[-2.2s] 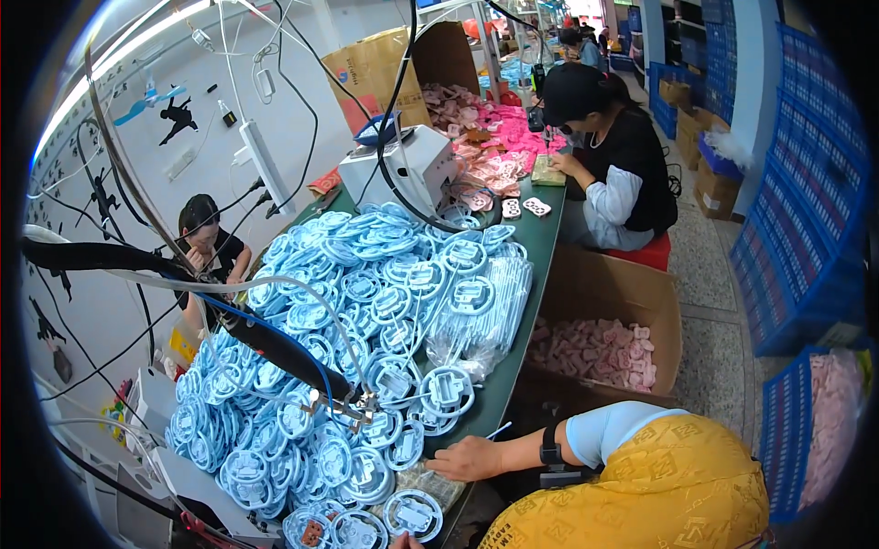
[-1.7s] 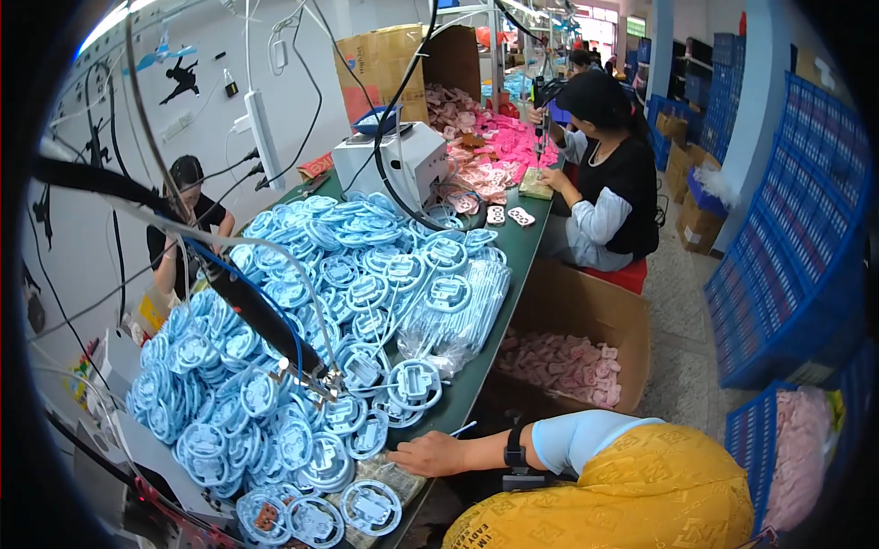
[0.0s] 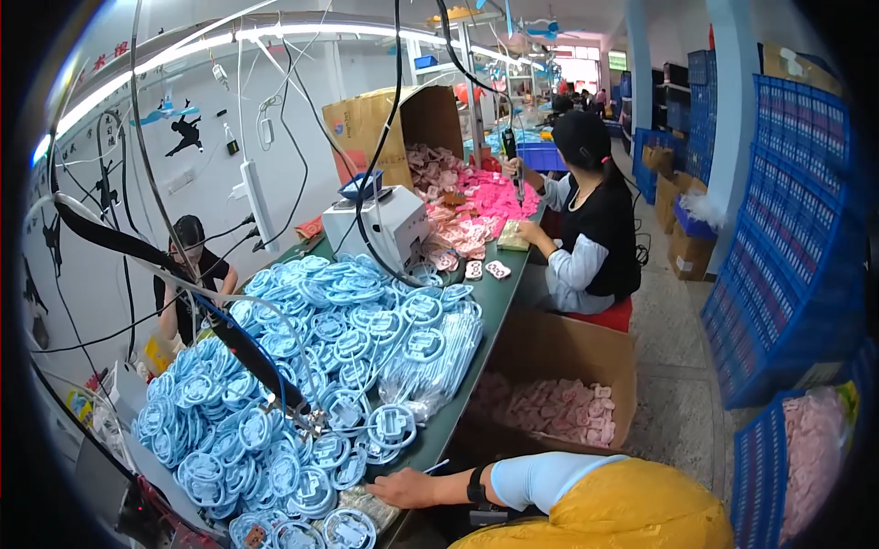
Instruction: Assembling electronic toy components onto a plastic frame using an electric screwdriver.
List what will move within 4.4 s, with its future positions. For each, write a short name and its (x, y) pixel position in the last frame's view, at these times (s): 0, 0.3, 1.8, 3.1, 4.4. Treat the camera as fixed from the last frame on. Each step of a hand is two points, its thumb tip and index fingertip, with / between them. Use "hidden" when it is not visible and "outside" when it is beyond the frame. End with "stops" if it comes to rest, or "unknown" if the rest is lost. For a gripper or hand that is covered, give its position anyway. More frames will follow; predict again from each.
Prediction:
thin blue plastic stick: (431, 468) (442, 464) (414, 487) (413, 493) (396, 496)
small brown and green circuit board: hidden hidden outside (356, 538) (359, 539)
right hand: (381, 500)/(367, 490) (398, 486)/(386, 481) (398, 527)/(377, 525) (396, 530)/(375, 530) (389, 510)/(385, 506)

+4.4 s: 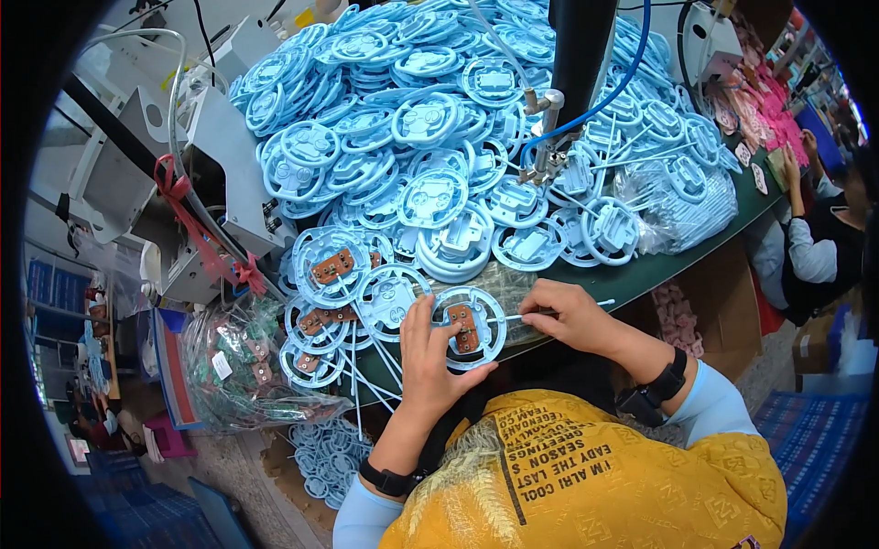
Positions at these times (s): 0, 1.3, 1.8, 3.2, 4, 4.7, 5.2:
black electric screwdriver: (580, 58) (580, 58) (580, 58) (537, 96) (484, 109) (471, 101) (520, 87)
round blue plastic frame: (467, 328) (474, 330) (473, 327) (478, 320) (478, 320) (478, 320) (478, 312)
thin blue plastic stick: (549, 312) (552, 310) (540, 315) (543, 301) (536, 303) (539, 303) (545, 292)
small brown and green circuit board: (463, 329) (470, 331) (471, 327) (476, 323) (476, 324) (475, 317) (477, 316)
left hand: (487, 363)/(457, 326) (488, 370)/(465, 326) (488, 370)/(465, 323) (470, 327)/(461, 316) (464, 322)/(465, 311) (469, 329)/(468, 316) (466, 327)/(466, 306)
right hand: (527, 320)/(526, 312) (522, 327)/(527, 320) (538, 308)/(538, 298) (435, 212)/(463, 125) (426, 222)/(417, 124) (406, 188)/(415, 116) (413, 199)/(431, 98)

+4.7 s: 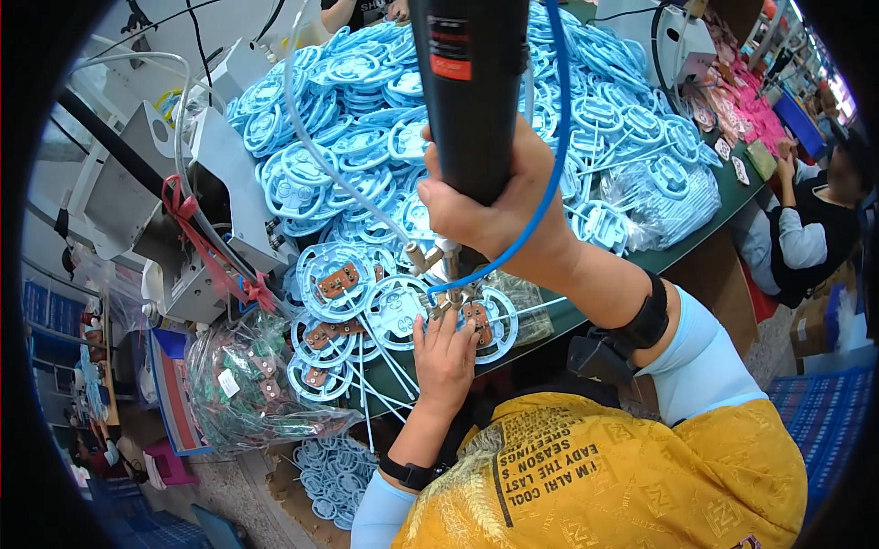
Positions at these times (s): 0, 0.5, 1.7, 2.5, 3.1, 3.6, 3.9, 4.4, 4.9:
black electric screwdriver: (474, 117) (520, 101) (487, 153) (523, 160) (486, 147) (575, 36) stops
round blue plastic frame: (481, 327) (481, 318) (486, 318) (485, 318) (485, 315) (481, 313) (481, 313) (492, 312) (404, 268)
thin blue plastic stick: (538, 306) (543, 295) hidden hidden (547, 305) (559, 291) (559, 291) (565, 304) (444, 359)
small brown and green circuit board: (478, 324) (479, 323) (485, 325) hidden hidden (480, 313) (480, 313) (491, 313) (404, 266)
left hand: (473, 336)/(471, 323) (469, 334)/(469, 313) (470, 336)/(470, 321) (473, 333)/(471, 320) (471, 329)/(472, 313) (336, 310)/(330, 298) (436, 340)/(415, 313) (460, 356)/(442, 330) (415, 361)/(335, 348)
right hand: (419, 196)/(424, 131) (438, 197)/(447, 113) (426, 245)/(434, 160) (458, 252)/(451, 166) (431, 239)/(449, 149) (615, 193)/(636, 157) (565, 311)/(570, 290) (532, 313)/(534, 304) (432, 331)/(424, 307)

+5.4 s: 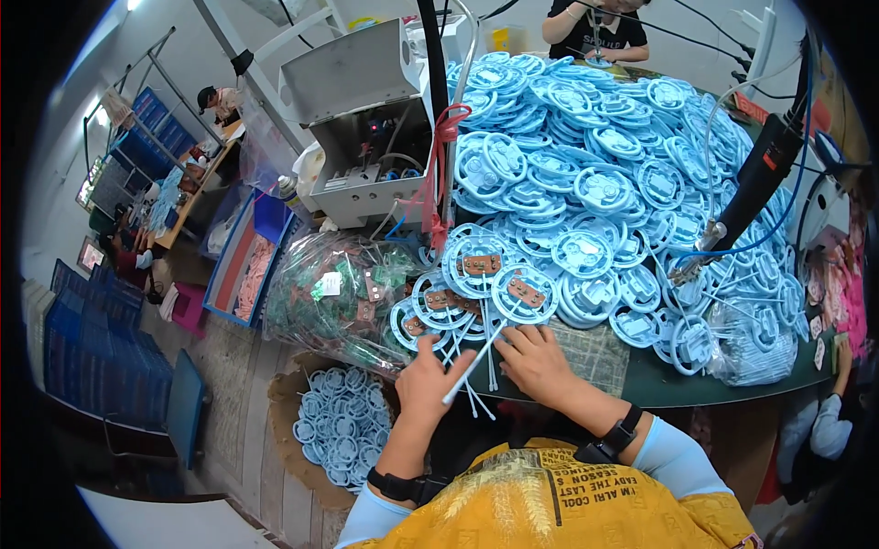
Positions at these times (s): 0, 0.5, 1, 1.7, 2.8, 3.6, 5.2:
round blue plastic frame: (525, 294) (525, 294) (525, 294) (506, 304) (470, 320) hidden hidden
thin blue plastic stick: (474, 362) hidden hidden hidden (316, 419) hidden hidden
small brown and green circuit board: (525, 294) (525, 294) (525, 294) (506, 304) (471, 317) hidden hidden
bunch of blue frames with boards and sticks: (442, 302) (442, 302) (450, 285) (476, 308) (410, 273) (361, 442) hidden
blue frame with board and stick: hidden hidden hidden (506, 258) (506, 258) (506, 258) (469, 243)
left hand: (462, 351)/(432, 338) (480, 359)/(450, 330) (441, 336)/(437, 325) (456, 357)/(422, 340) (338, 348)/(356, 316) (364, 469)/(361, 465) (458, 281)/(451, 280)

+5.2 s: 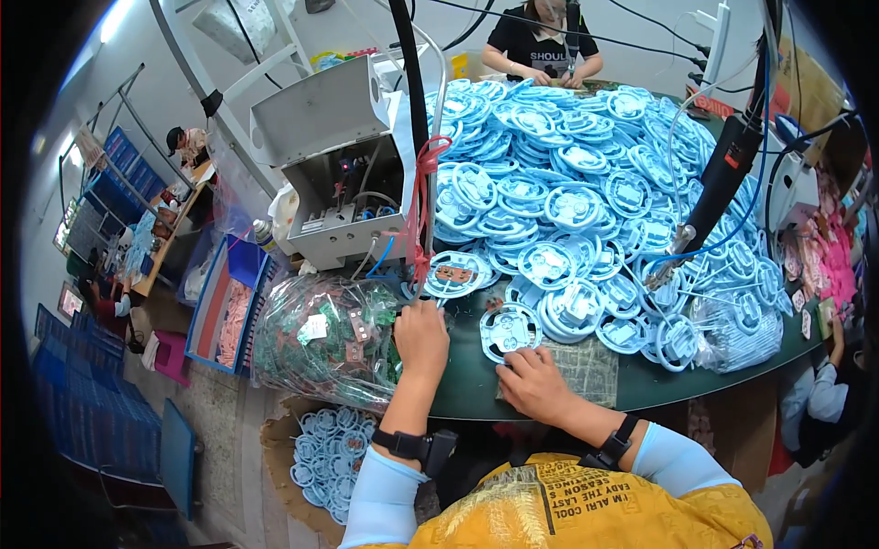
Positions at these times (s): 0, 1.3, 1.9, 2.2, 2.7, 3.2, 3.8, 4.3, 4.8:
blue frame with board and stick: (453, 274) (358, 496) hidden hidden hidden hidden hidden hidden hidden
bunch of blue frames with sticks: hidden hidden (739, 261) (739, 261) (724, 202) (858, 197) (443, 285) (490, 291) (492, 285)
blue frame with stick: (676, 342) (676, 342) (676, 342) (676, 342) (666, 344) (662, 416) (536, 427) (459, 422) (490, 301)
left hand: (442, 311)/(435, 312) (327, 490)/(330, 495) (427, 466)/(422, 470) (579, 395)/(588, 386) (646, 322)/(650, 317) (617, 383)/(637, 365) (423, 357)/(421, 343) (456, 426)/(437, 394) (472, 365)/(480, 335)
right hand: (507, 385)/(503, 369) (506, 385)/(500, 366) (653, 336)/(656, 318) (690, 292)/(686, 277) (760, 219)/(759, 218) (825, 263)/(813, 276) (480, 326)/(478, 320) (491, 375)/(490, 364) (522, 368)/(516, 342)

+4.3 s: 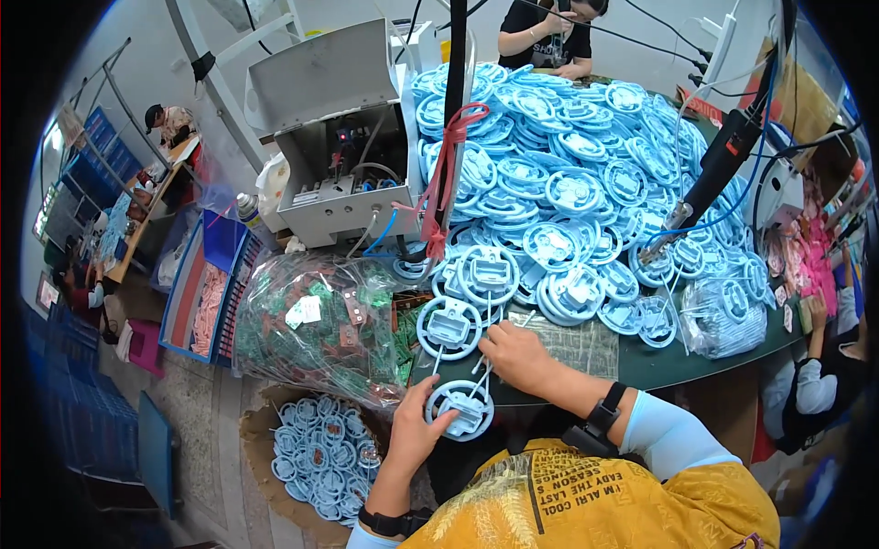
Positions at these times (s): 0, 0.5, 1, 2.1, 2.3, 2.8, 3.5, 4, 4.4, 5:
blue frame with stick: (460, 409) (499, 281) (510, 289) hidden hidden hidden hidden hidden hidden hidden
tape-wrapped flat block: (566, 349) (566, 349) (566, 349) (563, 347) (564, 348) (565, 372) (574, 371) stops
small brown and green circuit board: hidden hidden hidden (494, 329) (513, 335) (539, 377) stops
small brown and green circuit board: hidden hidden hidden hidden hidden hidden (392, 308) (522, 360) (519, 369) (524, 352)
round blue plastic frame: (575, 288) (575, 288) (575, 288) (575, 288) (575, 288) (575, 288) (575, 288) (582, 289) (595, 295) (595, 353)
left hand: (456, 413)/(436, 380) (476, 348)/(487, 316) (495, 354)/(465, 317) (496, 338)/(497, 331) (516, 342)/(517, 336) (532, 379)/(544, 365) (392, 325)/(389, 312) (516, 374)/(513, 370) (515, 380)/(508, 384) (541, 401)/(548, 374)
right hand: (489, 360)/(489, 348) (526, 351)/(522, 325) (521, 326)/(520, 288) (581, 374)/(584, 361) (563, 387)/(562, 357) (582, 412)/(574, 384) (563, 400)/(562, 373) (586, 324)/(587, 298) (606, 312)/(608, 297) (621, 357)/(612, 347)

